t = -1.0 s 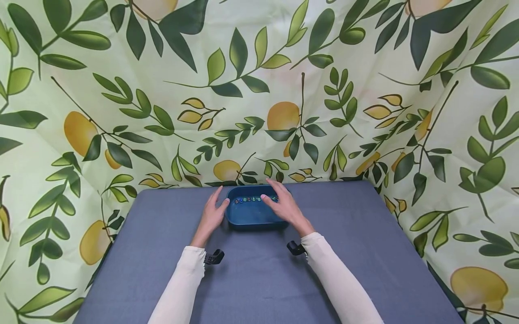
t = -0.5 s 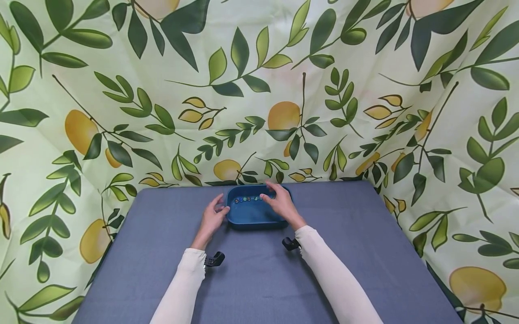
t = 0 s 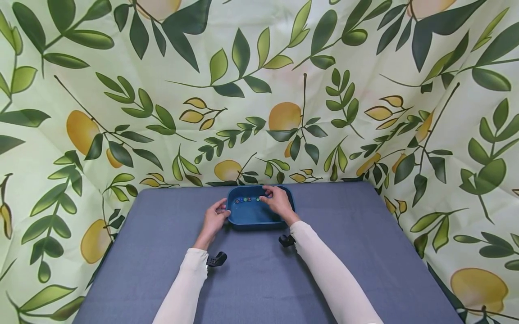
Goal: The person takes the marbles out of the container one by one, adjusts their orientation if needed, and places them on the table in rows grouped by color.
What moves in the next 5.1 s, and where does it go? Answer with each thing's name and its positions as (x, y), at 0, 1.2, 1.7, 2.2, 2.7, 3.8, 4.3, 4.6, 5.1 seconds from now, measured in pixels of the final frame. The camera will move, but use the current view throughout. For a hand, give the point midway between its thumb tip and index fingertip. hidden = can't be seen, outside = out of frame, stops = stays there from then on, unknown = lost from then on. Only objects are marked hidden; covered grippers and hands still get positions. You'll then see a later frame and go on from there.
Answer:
green glass marble: hidden (262, 199) (262, 198) (262, 192) (262, 203) (244, 239) (242, 245) stops
right hand: (263, 193) (263, 199) (264, 198) (264, 193) (263, 205) (245, 242) (242, 248) (242, 250) (249, 243)

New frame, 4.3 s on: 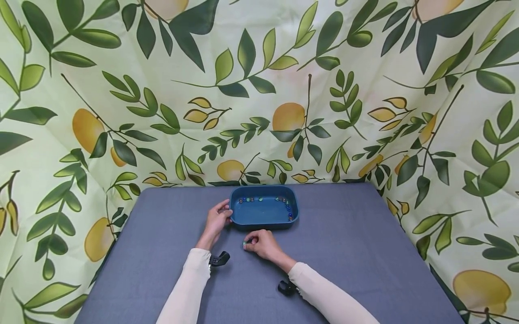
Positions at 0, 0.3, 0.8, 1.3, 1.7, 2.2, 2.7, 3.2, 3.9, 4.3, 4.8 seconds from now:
right hand: (245, 248) (245, 249) (252, 242) (262, 216) (268, 197) (267, 194) (266, 195) (264, 197) stops

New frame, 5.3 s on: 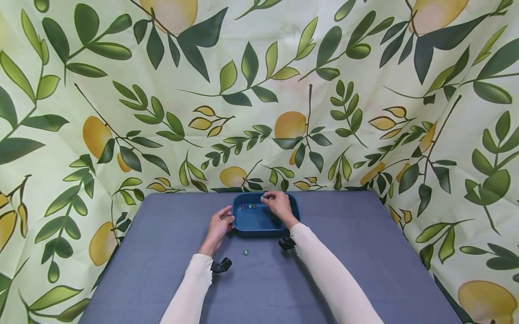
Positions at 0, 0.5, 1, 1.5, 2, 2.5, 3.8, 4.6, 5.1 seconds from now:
green glass marble: (262, 198) (263, 197) (263, 213) (260, 235) (258, 245) (257, 250) stops
right hand: (264, 200) (265, 199) (265, 215) (262, 238) (259, 248) (259, 253) (265, 237) (263, 204) (257, 199)

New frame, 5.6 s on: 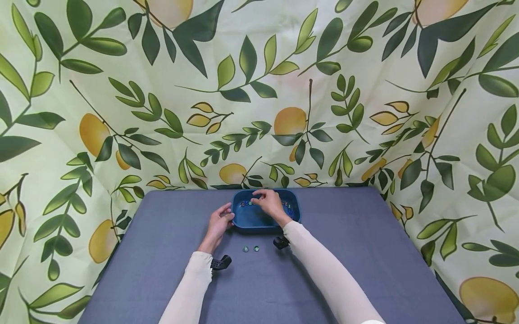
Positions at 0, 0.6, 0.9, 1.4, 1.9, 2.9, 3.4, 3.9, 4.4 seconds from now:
green glass marble: (250, 202) (250, 202) (250, 202) (250, 203) (250, 204) (253, 197) (259, 206) (266, 226) (267, 242)
right hand: (254, 199) (252, 202) (252, 203) (251, 203) (251, 204) (254, 197) (261, 208) (268, 229) (268, 247)

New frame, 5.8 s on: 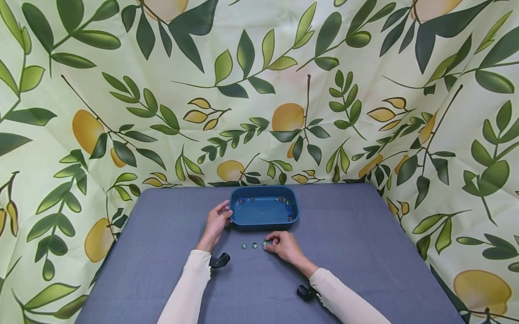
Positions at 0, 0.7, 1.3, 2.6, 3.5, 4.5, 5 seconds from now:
right hand: (267, 247) (275, 238) (280, 221) (281, 203) (257, 194) (244, 201) (245, 201)

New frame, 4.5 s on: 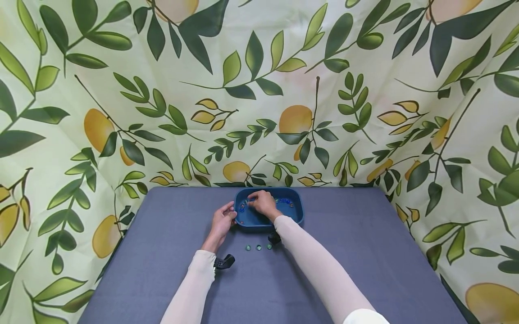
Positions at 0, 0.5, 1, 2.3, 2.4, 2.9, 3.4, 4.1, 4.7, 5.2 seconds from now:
green glass marble: (248, 202) (249, 201) (251, 202) (269, 200) (271, 202) (278, 218) (280, 234) (279, 242) stops
right hand: (249, 202) (251, 202) (252, 201) (270, 201) (273, 203) (279, 220) (282, 237) (281, 244) stops

